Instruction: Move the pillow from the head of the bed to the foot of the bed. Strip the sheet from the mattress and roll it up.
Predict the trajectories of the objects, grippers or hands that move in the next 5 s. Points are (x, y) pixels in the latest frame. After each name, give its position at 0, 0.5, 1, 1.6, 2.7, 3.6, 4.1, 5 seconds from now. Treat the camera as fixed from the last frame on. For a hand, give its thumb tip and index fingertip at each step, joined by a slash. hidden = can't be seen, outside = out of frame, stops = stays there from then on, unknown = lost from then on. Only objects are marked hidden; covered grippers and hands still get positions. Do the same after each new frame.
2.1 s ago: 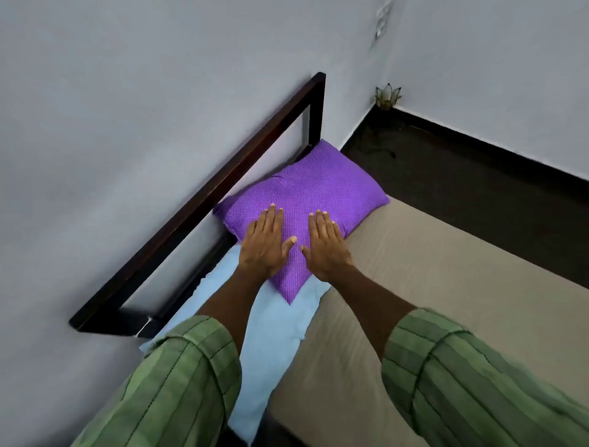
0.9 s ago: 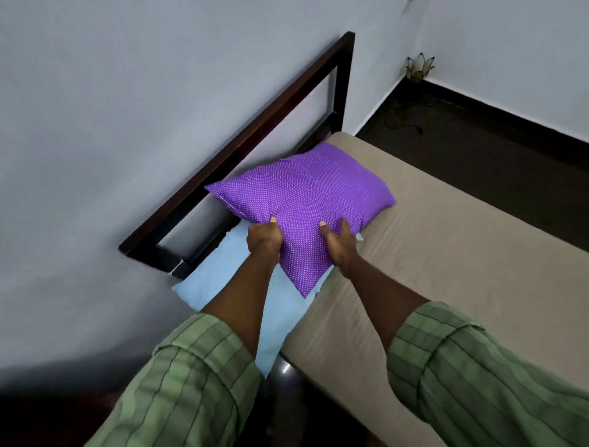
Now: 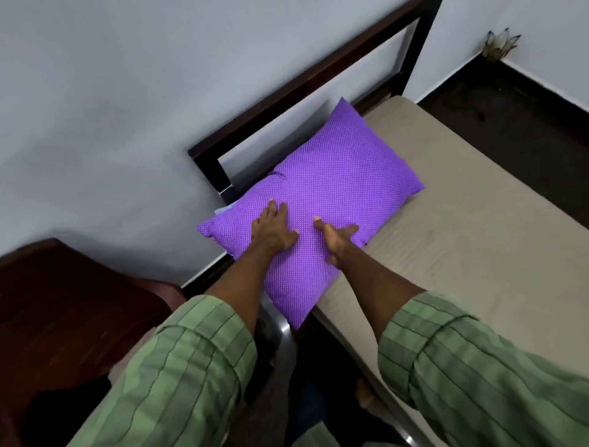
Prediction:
purple polka-dot pillow: (315, 201) (317, 204) (316, 217) (364, 236) outside outside outside outside
light blue pillow: (224, 209) (224, 209) (247, 200) (262, 228) outside outside outside outside
left hand: (299, 232)/(281, 203) (300, 186)/(285, 164) (304, 199)/(284, 183) (358, 223)/(341, 202) outside outside outside outside
right hand: (313, 213)/(359, 227) (321, 206)/(330, 216) (328, 217)/(332, 224) (397, 256)/(393, 256) outside outside outside outside

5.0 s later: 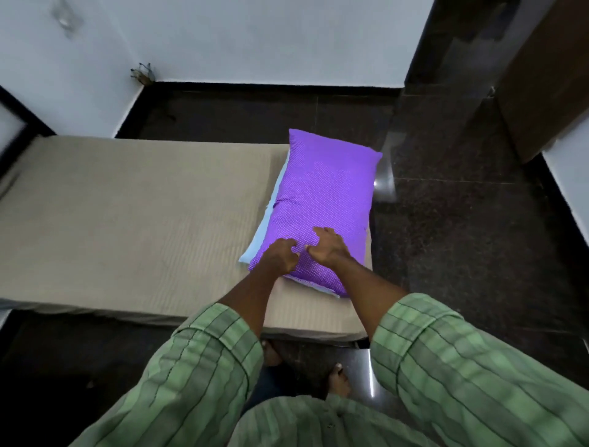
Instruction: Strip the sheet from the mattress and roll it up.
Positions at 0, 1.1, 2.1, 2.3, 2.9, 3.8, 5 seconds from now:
beige striped bed sheet: (170, 226) (170, 226) (170, 226) (170, 226) (13, 240) (11, 224) (195, 216)
left hand: (297, 253)/(290, 256) outside outside outside outside outside (104, 295)/(109, 294)
right hand: (306, 246)/(316, 228) outside outside outside outside outside (125, 290)/(126, 295)

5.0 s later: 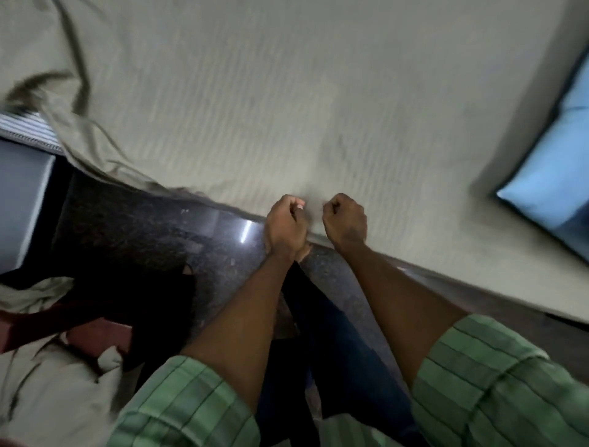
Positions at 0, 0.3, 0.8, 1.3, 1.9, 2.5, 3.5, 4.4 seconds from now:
beige striped bed sheet: (276, 101) (276, 101) (276, 101) (276, 101) outside outside outside outside
left hand: (297, 206)/(301, 205) (406, 264)/(412, 265) outside outside outside/(581, 318) outside outside outside
right hand: (328, 204)/(330, 213) (440, 267)/(437, 276) outside outside outside outside outside outside

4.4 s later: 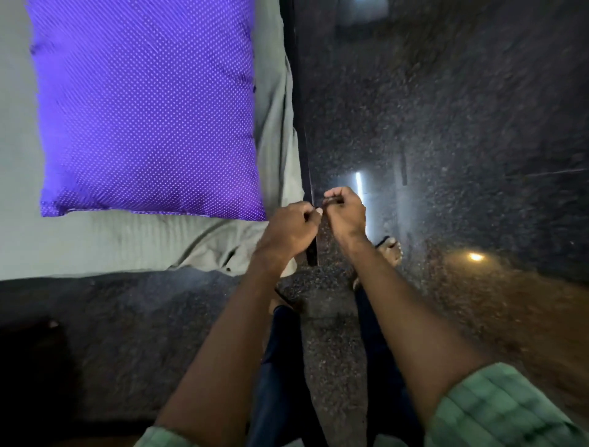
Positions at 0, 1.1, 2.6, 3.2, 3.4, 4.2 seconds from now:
beige striped bed sheet: (92, 235) (92, 235) outside outside stops
left hand: (319, 208)/(314, 225) outside outside outside outside outside
right hand: (333, 208)/(325, 197) outside outside outside outside outside

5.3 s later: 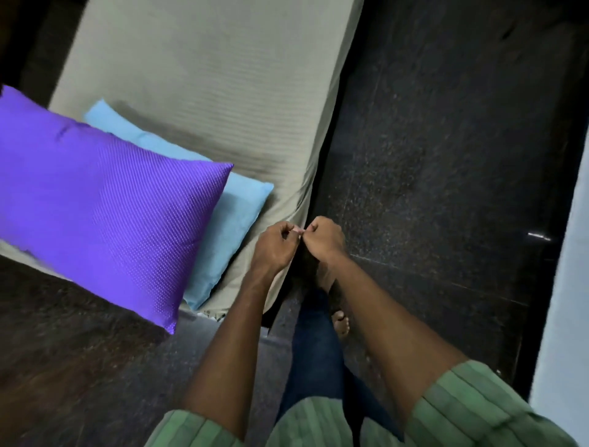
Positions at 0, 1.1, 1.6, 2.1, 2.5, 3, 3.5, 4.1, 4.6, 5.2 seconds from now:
beige striped bed sheet: (212, 83) (212, 83) (212, 83) outside outside outside outside outside outside (239, 23)
left hand: (297, 230)/(301, 235) outside outside outside outside outside outside outside outside (265, 83)/(259, 79)
right hand: (301, 230)/(307, 234) outside outside outside outside outside outside outside outside (283, 78)/(278, 64)

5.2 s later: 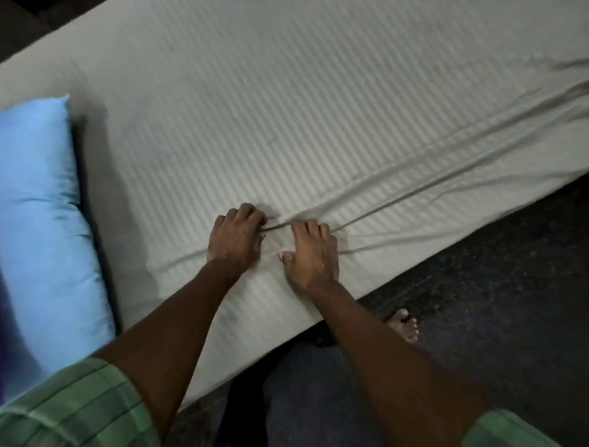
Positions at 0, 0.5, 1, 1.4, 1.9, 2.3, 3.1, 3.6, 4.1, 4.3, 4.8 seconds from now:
beige striped bed sheet: (294, 138) (250, 179) (240, 160) (251, 158) (224, 147) (222, 92) (222, 97) (213, 111) (201, 151) (209, 165) (218, 184)
left hand: (261, 235)/(261, 222) (214, 243)/(221, 241) (203, 251)/(204, 249) (153, 198)/(164, 186) (148, 188)/(157, 189) (154, 173)/(160, 182) (130, 107)/(137, 108) (128, 177)/(127, 189) (146, 213)/(152, 189) (150, 233)/(161, 204) (131, 260)/(154, 243)
right hand: (282, 254)/(295, 229) (249, 256)/(253, 262) (211, 252)/(220, 269) (167, 216)/(171, 223) (141, 155)/(153, 166) (96, 107)/(126, 96) (141, 135)/(150, 140) (133, 196)/(148, 203) (166, 252)/(188, 241) (168, 240)/(177, 242) (129, 281)/(153, 278)

